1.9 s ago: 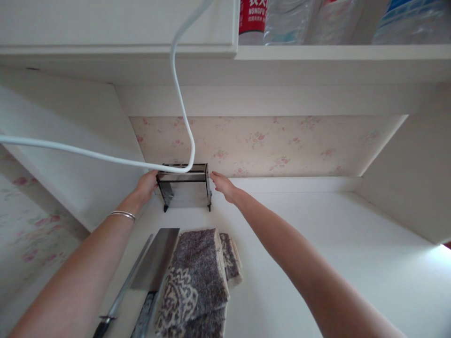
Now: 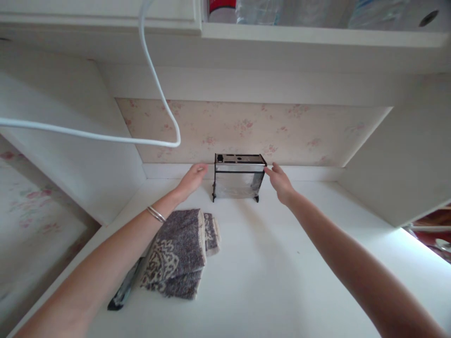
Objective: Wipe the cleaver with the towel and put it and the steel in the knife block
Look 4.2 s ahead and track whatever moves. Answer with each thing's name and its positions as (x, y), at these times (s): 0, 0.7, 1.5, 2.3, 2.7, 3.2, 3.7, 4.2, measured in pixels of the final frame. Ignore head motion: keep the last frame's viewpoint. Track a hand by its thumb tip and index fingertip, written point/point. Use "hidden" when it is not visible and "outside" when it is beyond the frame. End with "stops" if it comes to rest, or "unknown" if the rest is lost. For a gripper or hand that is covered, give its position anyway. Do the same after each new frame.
cleaver with mottled handle: (133, 274) (137, 244) (153, 239) (219, 210) (226, 216) (235, 248) (218, 225) (241, 213)
gray patterned towel: (180, 252) (182, 249) (233, 255) (258, 239) (256, 235) (254, 231) (296, 224) hidden
left hand: (209, 168)/(210, 166) (129, 273)/(129, 267) (150, 270)/(146, 270) (217, 255)/(216, 245) (216, 267)/(221, 253) (220, 280)/(228, 266) (197, 276)/(197, 262) (222, 261)/(223, 281)
right hand: (265, 168)/(270, 161) (156, 287)/(174, 236) (235, 285)/(225, 249) (279, 229)/(247, 223) unknown

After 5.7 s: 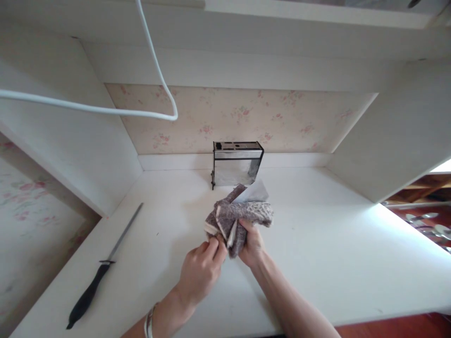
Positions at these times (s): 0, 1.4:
cleaver with mottled handle: (252, 194) (231, 224)
left hand: (214, 250)/(222, 239) (226, 258)/(225, 259)

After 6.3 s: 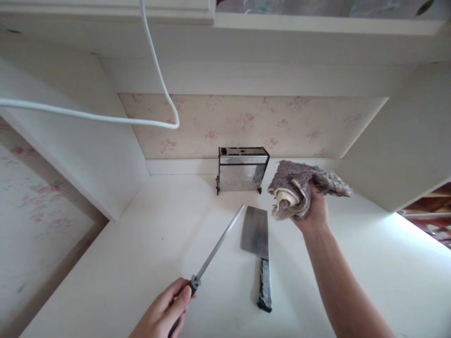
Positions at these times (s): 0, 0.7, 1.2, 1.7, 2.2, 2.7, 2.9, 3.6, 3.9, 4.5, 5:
cleaver with mottled handle: (258, 243) (258, 243) (258, 243) (258, 243) (258, 243) (258, 243) (258, 243) (258, 243) (258, 243) (292, 209) (297, 133)
gray patterned towel: (302, 187) (325, 228) (344, 225) (380, 213) (369, 226) (373, 225) stops
honing steel with black handle: (199, 276) (218, 246) (225, 249) (236, 252) stops
left hand: (192, 286)/(193, 302) (218, 257)/(218, 257) (225, 261)/(223, 262) (239, 263)/(236, 266) (238, 259)/(233, 259) (222, 260)/(222, 270) (225, 261)/(218, 272) (223, 259)/(218, 270) stops
right hand: (306, 179)/(299, 176) (391, 238)/(344, 222) (358, 234)/(355, 224) (391, 217)/(388, 206) (422, 251)/(420, 239) (337, 249)/(346, 270) (282, 244)/(276, 255) (270, 250)/(268, 261) (268, 301)/(259, 286) (319, 228)/(320, 220) (338, 119)/(345, 113)

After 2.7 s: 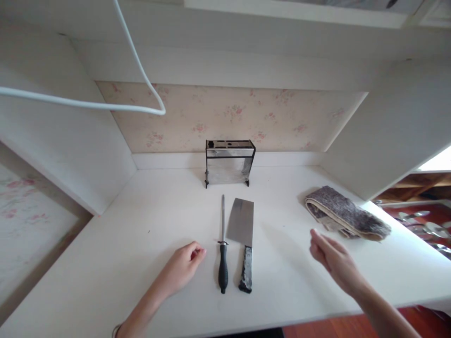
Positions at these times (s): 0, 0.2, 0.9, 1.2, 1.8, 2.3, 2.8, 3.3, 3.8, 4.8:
cleaver with mottled handle: (242, 233) (242, 233) (242, 233) (242, 233) (272, 199) (276, 124) (259, 121) (255, 123) (248, 126) (249, 138)
left hand: (205, 248)/(206, 258) (208, 249)/(202, 260) (207, 248)/(202, 258) (209, 246)/(204, 255) (208, 244)/(202, 256) (208, 245)/(202, 257) (207, 245)/(203, 258) (207, 246)/(205, 259) (207, 246)/(204, 259) (209, 276)/(232, 264)
right hand: (311, 233)/(317, 251) (262, 231)/(257, 242) (251, 237)/(250, 248) (246, 282)/(240, 270) (293, 214)/(296, 207) (309, 109)/(317, 104) (278, 99)/(284, 94) (271, 99)/(278, 96) (255, 93)/(268, 103) (244, 135)/(250, 138)

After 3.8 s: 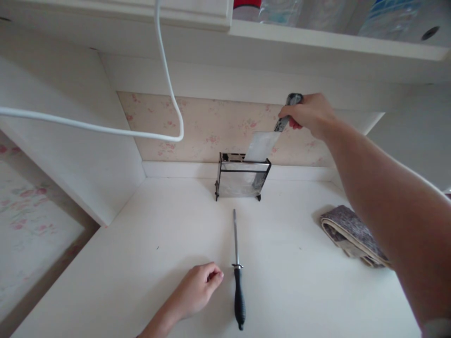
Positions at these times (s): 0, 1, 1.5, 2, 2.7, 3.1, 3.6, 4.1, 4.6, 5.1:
cleaver with mottled handle: (266, 142) (265, 153) stops
honing steel with black handle: (237, 267) (237, 267) (236, 247) (219, 164) (238, 130) (246, 116) (250, 138) (247, 151) stops
left hand: (223, 272)/(219, 286) (226, 308)/(250, 295) (221, 277)/(244, 275) (209, 174)/(196, 156) unknown
right hand: (279, 111)/(290, 121) (261, 151)/(266, 154) (297, 167)/(292, 174) (294, 192)/(290, 199) (281, 206)/(278, 213) (279, 208)/(277, 215) (279, 209)/(276, 216) (279, 210)/(276, 217) (280, 201)/(277, 195) (269, 164)/(264, 164)

